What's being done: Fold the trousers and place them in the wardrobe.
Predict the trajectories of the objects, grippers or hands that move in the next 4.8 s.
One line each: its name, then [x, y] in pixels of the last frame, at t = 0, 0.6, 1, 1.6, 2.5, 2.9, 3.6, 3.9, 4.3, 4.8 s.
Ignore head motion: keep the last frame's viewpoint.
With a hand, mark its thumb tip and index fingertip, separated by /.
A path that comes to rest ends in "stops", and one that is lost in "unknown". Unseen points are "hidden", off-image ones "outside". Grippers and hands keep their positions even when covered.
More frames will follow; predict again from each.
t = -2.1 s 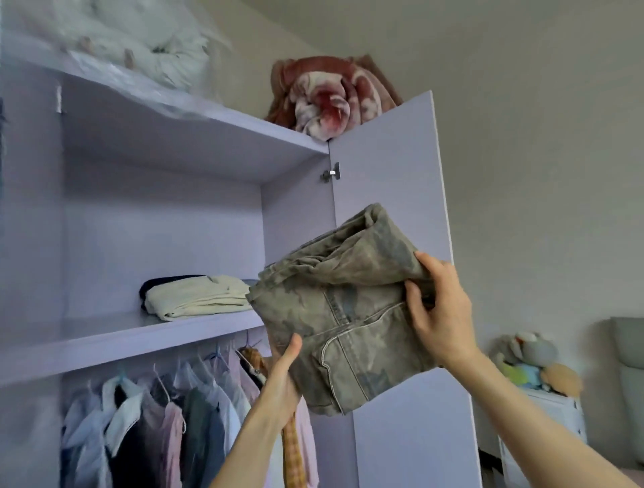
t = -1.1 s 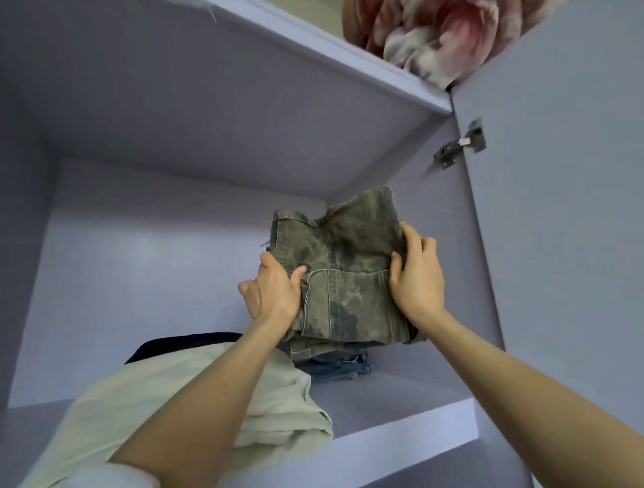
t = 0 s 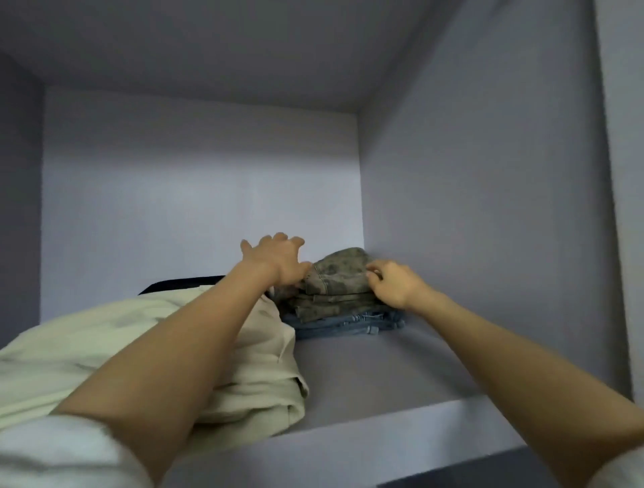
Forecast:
camouflage trousers: [337, 282] [307, 367] hidden hidden hidden hidden hidden hidden hidden hidden

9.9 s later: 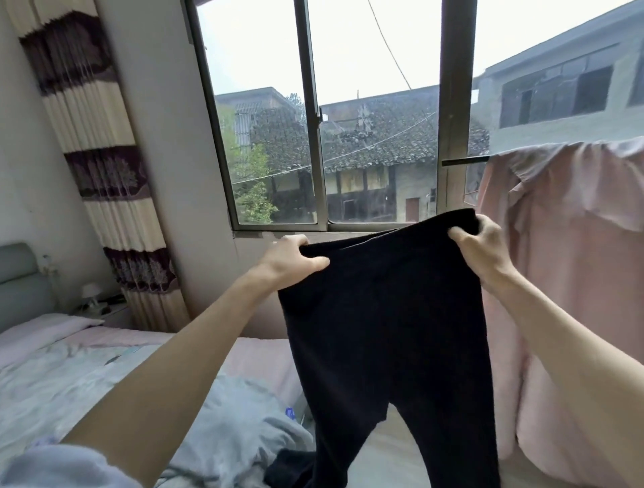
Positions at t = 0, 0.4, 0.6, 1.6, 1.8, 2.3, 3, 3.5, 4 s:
black drawstring trousers: [390, 352] [423, 390] [408, 409] [333, 437] [320, 439] [304, 433] [92, 477] outside outside
left hand: [328, 258]/[311, 244] [345, 290]/[331, 289] [325, 290]/[312, 295] [312, 343]/[312, 331] [314, 349]/[306, 331] [264, 329]/[270, 307] [32, 398]/[10, 370] outside outside
right hand: [450, 230]/[451, 223] [476, 278]/[468, 272] [458, 308]/[450, 305] [330, 341]/[323, 330] [324, 361]/[301, 336] [315, 314]/[314, 302] [94, 354]/[99, 346] outside outside

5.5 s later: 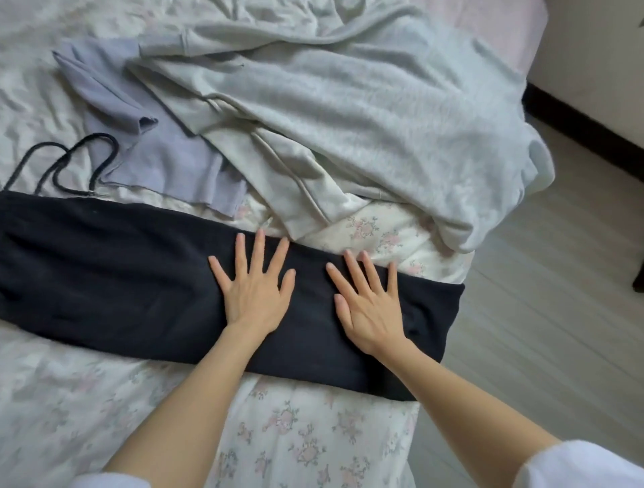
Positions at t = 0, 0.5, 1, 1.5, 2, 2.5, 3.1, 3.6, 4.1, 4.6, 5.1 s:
black drawstring trousers: [216, 297] [232, 296] [232, 296] [239, 296] [189, 311] [272, 306] [290, 317] [279, 317] [265, 316] [277, 311] [151, 320]
left hand: [290, 268]/[281, 234] [364, 342]/[364, 306] [296, 318]/[280, 285] [55, 287]/[18, 309] [84, 283]/[80, 245] [221, 348]/[256, 322] [121, 368]/[134, 318] [191, 337]/[196, 302] [137, 325]/[131, 308] [194, 288]/[183, 275] outside
right hand: [339, 294]/[334, 265] [423, 332]/[436, 303] [403, 319]/[415, 289] [212, 313]/[210, 290] [193, 197]/[179, 209] [288, 249]/[298, 229] [304, 284]/[318, 264] [271, 285]/[252, 248] [261, 248]/[248, 215] [268, 274]/[260, 253] [94, 250]/[82, 218]

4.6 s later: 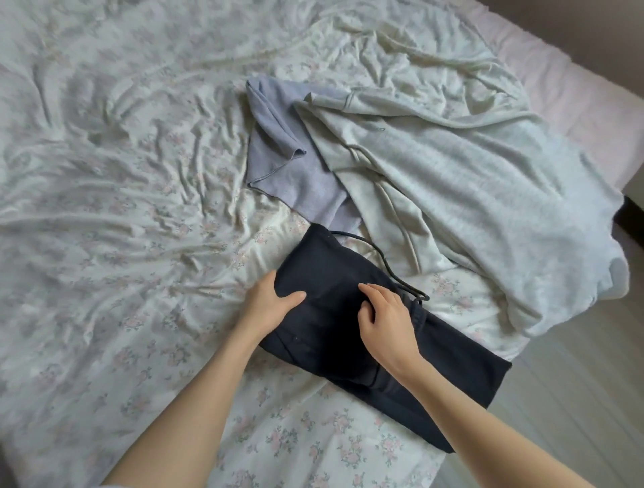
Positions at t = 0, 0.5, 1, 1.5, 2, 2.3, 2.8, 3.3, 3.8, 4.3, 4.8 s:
black drawstring trousers: [362, 332] [294, 311] [329, 353] [397, 365] [404, 379] [386, 375] [383, 369] [388, 370] [399, 367] [282, 339] [301, 344]
left hand: [303, 291]/[295, 278] [197, 226]/[193, 218] [284, 267]/[277, 232] [427, 412]/[420, 372] [321, 353]/[294, 324] [292, 345]/[287, 362] [289, 352]/[292, 367] [285, 330]/[268, 328] [347, 336]/[340, 311] [193, 303]/[178, 286] [332, 372]/[329, 337]
right hand: [366, 301]/[360, 281] [286, 254]/[275, 226] [338, 226]/[321, 236] [453, 338]/[441, 338] [431, 325]/[432, 294] [346, 271]/[352, 273] [347, 268]/[349, 269] [361, 287]/[355, 269] [391, 335]/[399, 309] [271, 299]/[272, 275] [361, 309]/[322, 324]

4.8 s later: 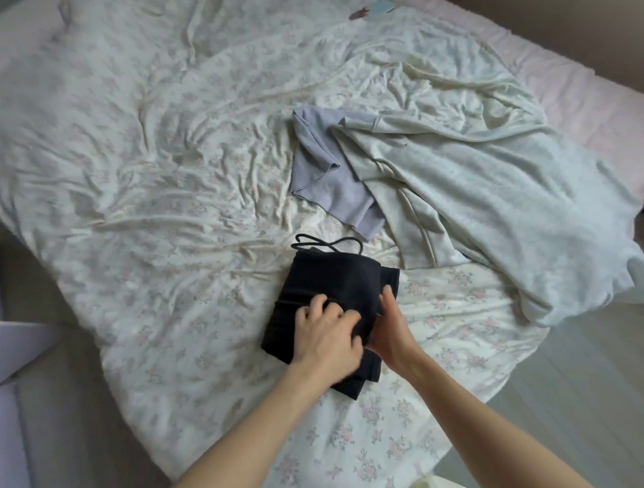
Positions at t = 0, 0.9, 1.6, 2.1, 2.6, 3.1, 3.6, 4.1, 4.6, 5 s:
black drawstring trousers: [334, 312] [338, 320] [334, 317] [335, 313] [337, 313] [332, 319] [338, 318] [343, 319] [344, 313] [249, 282]
left hand: [357, 332]/[355, 308] [296, 335]/[277, 342] [275, 346]/[287, 352] [357, 359]/[357, 383] [352, 370]/[361, 370] [325, 347]/[332, 369] [288, 339]/[277, 331] [317, 300]/[293, 283] [325, 288]/[304, 267] [225, 274]/[179, 257]
right hand: [381, 287]/[350, 298] [343, 278]/[344, 258] [333, 257]/[343, 253] [385, 290]/[383, 279] [392, 273]/[390, 273] [369, 287]/[355, 265] [354, 304]/[344, 283] [364, 297]/[374, 269] [354, 296]/[383, 263] [261, 272]/[275, 215]

